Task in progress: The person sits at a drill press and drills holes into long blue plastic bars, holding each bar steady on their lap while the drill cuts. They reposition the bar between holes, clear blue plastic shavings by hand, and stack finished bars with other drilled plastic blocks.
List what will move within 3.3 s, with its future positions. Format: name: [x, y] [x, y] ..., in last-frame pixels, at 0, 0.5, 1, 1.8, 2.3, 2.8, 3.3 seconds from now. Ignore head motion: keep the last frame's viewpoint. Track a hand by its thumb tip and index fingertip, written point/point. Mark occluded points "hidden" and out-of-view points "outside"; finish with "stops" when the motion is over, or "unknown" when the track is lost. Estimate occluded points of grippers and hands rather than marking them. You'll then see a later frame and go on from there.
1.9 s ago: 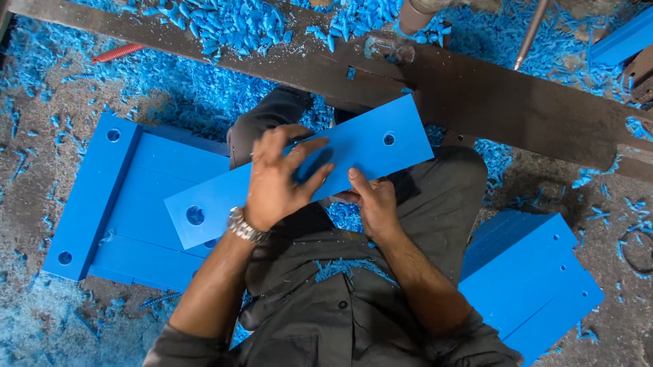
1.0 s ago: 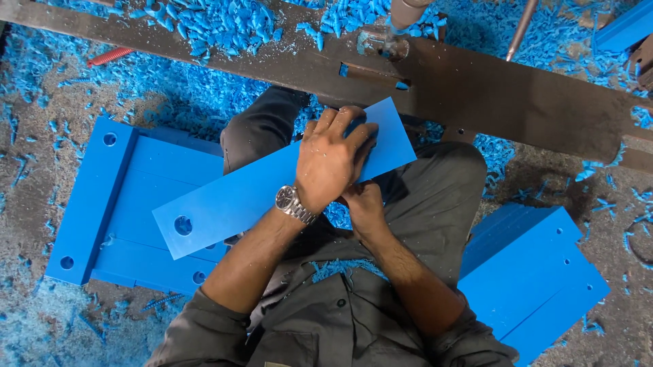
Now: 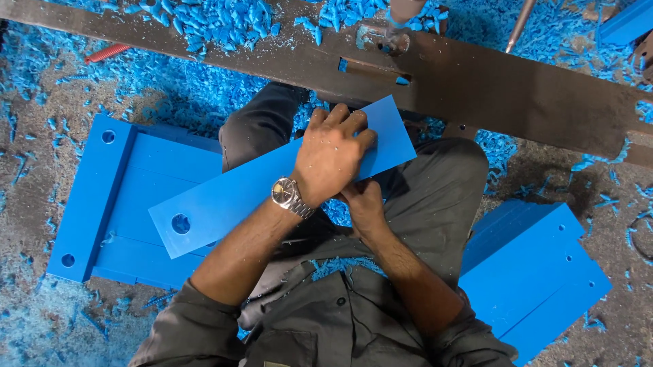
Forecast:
long blue plastic bar: [283, 177] [282, 176] [281, 175] [279, 176] [259, 149] [258, 149] [272, 138]
metal drill press feed lever: [519, 25] [519, 25] [519, 25] [519, 25] [519, 25] [519, 25] outside
left hand: [359, 147]/[368, 137] [370, 154]/[365, 145] [370, 154]/[366, 138] [312, 185]/[294, 137] [293, 176]/[305, 118] [294, 173]/[306, 118] [314, 155]/[317, 97]
right hand: [337, 177]/[334, 172] [339, 180]/[333, 174] [339, 180]/[335, 172] [336, 172]/[330, 174] [409, 137]/[412, 129] outside outside

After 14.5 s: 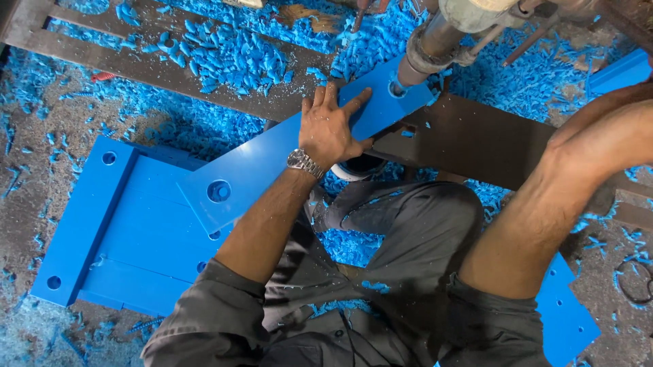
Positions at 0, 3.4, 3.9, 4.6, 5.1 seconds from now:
long blue plastic bar: [309, 141] [316, 142] [312, 154] [345, 251] [364, 248]
metal drill press feed lever: [533, 39] [541, 102] [540, 73] [521, 83] hidden
left hand: [367, 146]/[369, 87] [371, 147]/[373, 90] [370, 158]/[370, 101] [390, 289]/[429, 250] [408, 282]/[423, 237]
right hand: outside outside [560, 87]/[517, 123] [553, 83]/[510, 113] [531, 142]/[512, 141]

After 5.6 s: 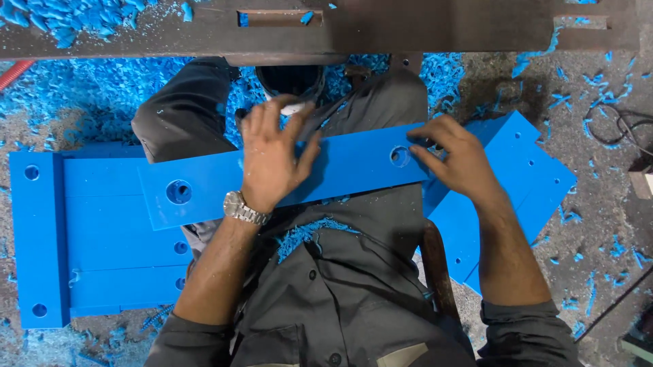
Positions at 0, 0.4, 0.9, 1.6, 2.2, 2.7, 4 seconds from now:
long blue plastic bar: [289, 175] [289, 177] [288, 179] [286, 179] [290, 180] [289, 180] [288, 189]
left hand: [308, 135]/[303, 98] [353, 165]/[343, 129] [355, 165]/[346, 128] [356, 166]/[347, 128] [358, 168]/[349, 130] [358, 169]/[350, 131] [362, 208]/[351, 140]
right hand: [413, 150]/[413, 135] [398, 156]/[401, 146] [395, 164]/[400, 148] [399, 153]/[406, 147] [413, 161]/[423, 154] [404, 159]/[411, 155] [403, 155]/[410, 159]

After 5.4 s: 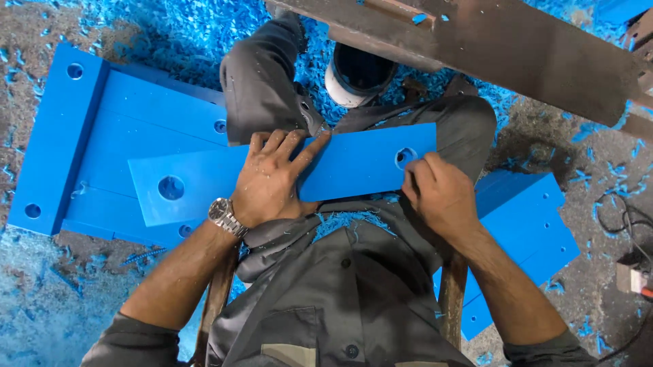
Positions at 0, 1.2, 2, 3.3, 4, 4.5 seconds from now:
long blue plastic bar: [287, 174] [44, 186] [116, 165] stops
long blue plastic bar: [492, 234] hidden hidden [493, 274] [373, 198] [224, 129]
left hand: [313, 208]/[328, 133] [124, 176]/[72, 142] [148, 144]/[127, 126] [463, 263]/[474, 254] [396, 254]/[474, 196] [242, 165]/[225, 77]
right hand: [410, 176]/[416, 169] [339, 180]/[350, 174] [365, 173]/[374, 167] [482, 271]/[509, 271] [433, 274]/[466, 213] [563, 43]/outside

